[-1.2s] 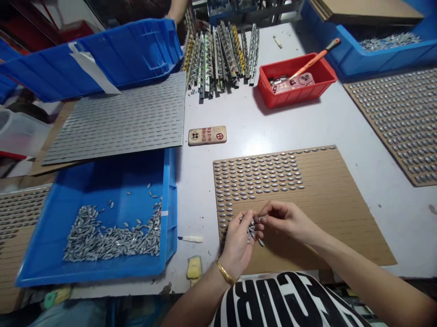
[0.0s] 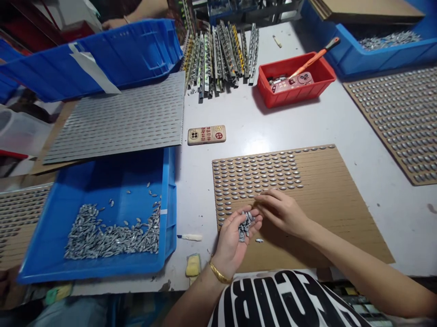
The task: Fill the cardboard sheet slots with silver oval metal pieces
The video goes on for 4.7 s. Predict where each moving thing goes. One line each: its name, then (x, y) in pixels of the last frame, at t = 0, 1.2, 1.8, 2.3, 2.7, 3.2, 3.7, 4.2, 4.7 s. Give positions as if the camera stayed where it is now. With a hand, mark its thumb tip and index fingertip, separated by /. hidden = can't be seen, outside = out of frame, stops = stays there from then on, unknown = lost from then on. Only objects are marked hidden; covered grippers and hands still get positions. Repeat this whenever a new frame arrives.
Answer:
handful of silver oval metal pieces: (245, 226) (246, 231) (245, 231) (236, 231) (247, 238) (252, 237) (254, 234) (263, 226) (264, 229)
silver oval metal piece: (259, 241) (259, 241) (259, 241) (254, 237) (266, 222) (275, 193) (275, 192) hidden hidden
silver oval metal piece: hidden hidden hidden hidden hidden hidden hidden (273, 216) (283, 190)
left hand: (247, 215)/(249, 209) (249, 217)/(253, 212) (247, 217)/(249, 215) (238, 215)/(239, 219) (253, 221)/(252, 216) (258, 219)/(257, 216) (264, 221)/(262, 216) (273, 214)/(271, 217) (267, 217)/(268, 212)
right hand: (262, 206)/(253, 199) (270, 196)/(266, 197) (270, 194)/(265, 197) (263, 244)/(256, 240) (274, 228)/(265, 225) (281, 198)/(275, 198) (281, 196)/(273, 196) (277, 220)/(272, 216) (293, 197)/(282, 194)

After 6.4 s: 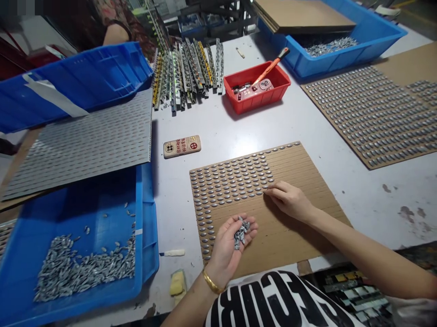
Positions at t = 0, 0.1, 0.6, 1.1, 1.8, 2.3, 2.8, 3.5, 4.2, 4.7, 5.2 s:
handful of silver oval metal pieces: (241, 234) (243, 235) (244, 235) (250, 230) (240, 237) (227, 248) (192, 249) (203, 250) (211, 245) (212, 243) (214, 242)
silver oval metal piece: hidden hidden hidden (264, 215) (273, 189) stops
silver oval metal piece: hidden hidden hidden hidden hidden (231, 230) (218, 216) hidden hidden hidden hidden
left hand: (243, 221)/(246, 217) (246, 222)/(249, 217) (254, 219)/(255, 220) (250, 214)/(255, 218) (246, 222)/(247, 218) (233, 231)/(233, 232) (191, 237)/(196, 228) (204, 236)/(208, 228) (209, 233)/(212, 228) (207, 230)/(215, 223) (211, 228)/(217, 222)
right hand: (272, 195)/(265, 196) (273, 195)/(266, 195) (263, 216)/(252, 209) (270, 215)/(267, 218) (280, 194)/(272, 193) (237, 231)/(233, 230) (226, 219)/(218, 220) (220, 223)/(212, 220) (231, 216)/(224, 217) (230, 217)/(223, 217) (231, 225)/(227, 226)

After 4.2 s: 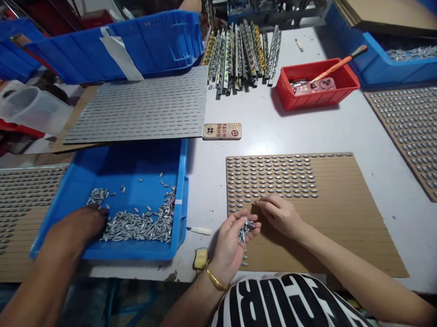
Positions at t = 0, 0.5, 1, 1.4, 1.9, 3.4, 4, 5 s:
handful of silver oval metal pieces: (245, 230) (247, 228) (250, 227) (252, 228) (252, 223) (258, 223) (261, 223) (266, 221)
silver oval metal piece: hidden hidden (266, 214) (262, 201) hidden hidden hidden hidden
left hand: (245, 218)/(246, 214) (244, 214)/(251, 210) (249, 213)/(253, 209) (252, 215)/(256, 213) (249, 207)/(255, 205) (254, 206)/(263, 205) (263, 211)/(267, 208) (263, 205)/(272, 205)
right hand: (265, 207)/(256, 207) (265, 209)/(256, 207) (270, 215)/(266, 216) (270, 207)/(261, 204) (273, 214)/(263, 204) (279, 209)/(270, 201) (294, 205)/(290, 207) (288, 205)/(280, 200)

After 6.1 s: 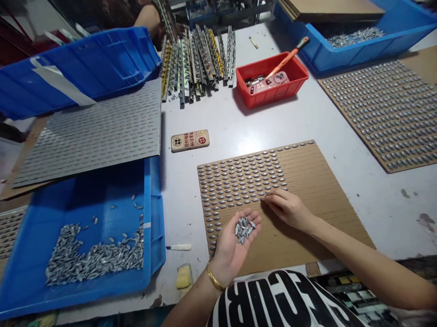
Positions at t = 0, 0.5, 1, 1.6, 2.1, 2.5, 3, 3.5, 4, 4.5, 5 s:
handful of silver oval metal pieces: (244, 229) (243, 227) (248, 226) (246, 232) (249, 228) (253, 227) (253, 225) (254, 228) (254, 228) (256, 226) (258, 229)
silver oval metal piece: hidden hidden hidden hidden hidden hidden (283, 207) (278, 196) (278, 194) hidden hidden
left hand: (241, 213)/(248, 211) (237, 210)/(248, 209) (242, 208)/(253, 207) (245, 220)/(252, 215) (248, 214)/(256, 211) (251, 211)/(258, 208) (252, 212)/(259, 210) (253, 214)/(259, 212) (254, 214)/(261, 212) (252, 211)/(261, 208) (256, 212)/(267, 208)
right hand: (272, 203)/(264, 203) (271, 203)/(262, 202) (262, 226)/(258, 228) (278, 201)/(272, 203) (278, 198)/(272, 201) (266, 222)/(255, 214) (287, 209)/(279, 203) (282, 197)/(279, 199) (283, 195)/(281, 197) (274, 215)/(265, 206) (275, 224)/(261, 221)

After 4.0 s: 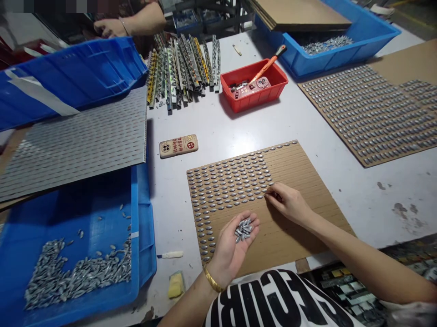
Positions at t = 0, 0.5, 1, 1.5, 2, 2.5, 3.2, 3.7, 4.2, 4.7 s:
handful of silver oval metal pieces: (243, 230) (244, 227) (247, 231) (250, 231) (248, 232) (246, 230) (223, 249) (182, 256) (191, 253) (196, 252)
silver oval metal piece: hidden hidden hidden (264, 218) (274, 193) (273, 191) hidden hidden hidden hidden
silver oval metal piece: hidden hidden hidden hidden hidden hidden hidden (222, 225) (213, 221) (215, 220)
left hand: (242, 216)/(249, 214) (240, 213)/(248, 210) (243, 214)/(254, 210) (244, 214)/(255, 213) (246, 216)/(253, 214) (245, 217)/(252, 214) (216, 228)/(226, 223) (181, 246)/(187, 236) (189, 245)/(196, 234) (194, 244)/(200, 235)
right hand: (270, 195)/(269, 197) (262, 215)/(253, 207) (264, 224)/(250, 222) (270, 221)/(266, 222) (281, 196)/(275, 197) (284, 198)/(274, 197) (232, 235)/(219, 231) (228, 228)/(223, 230) (221, 221)/(215, 224) (222, 223)/(215, 224)

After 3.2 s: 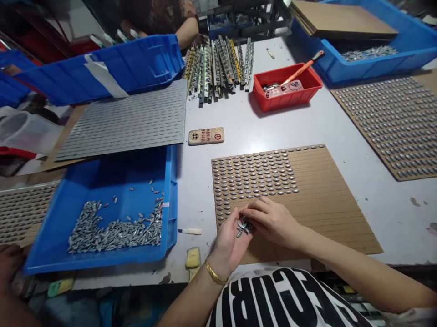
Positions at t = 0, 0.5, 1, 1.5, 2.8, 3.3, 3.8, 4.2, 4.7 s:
handful of silver oval metal pieces: (244, 227) (205, 227) (212, 228) (216, 228) (228, 231) (233, 232) (228, 227) stops
silver oval metal piece: hidden (243, 209) (232, 206) (233, 205) hidden hidden hidden hidden hidden
left hand: (238, 208)/(248, 206) (205, 218)/(211, 212) (211, 220)/(217, 213) (216, 220)/(221, 214) (229, 219)/(235, 212) (233, 222)/(238, 214) (227, 218)/(233, 210) (225, 217)/(232, 209) (227, 212)/(232, 205)
right hand: (252, 218)/(241, 213) (248, 212)/(243, 213) (240, 206)/(234, 209) (240, 209)/(233, 209) (245, 221)/(239, 224) (252, 222)/(241, 220) (247, 206)/(242, 207) (247, 208)/(242, 208) (244, 217)/(233, 211)

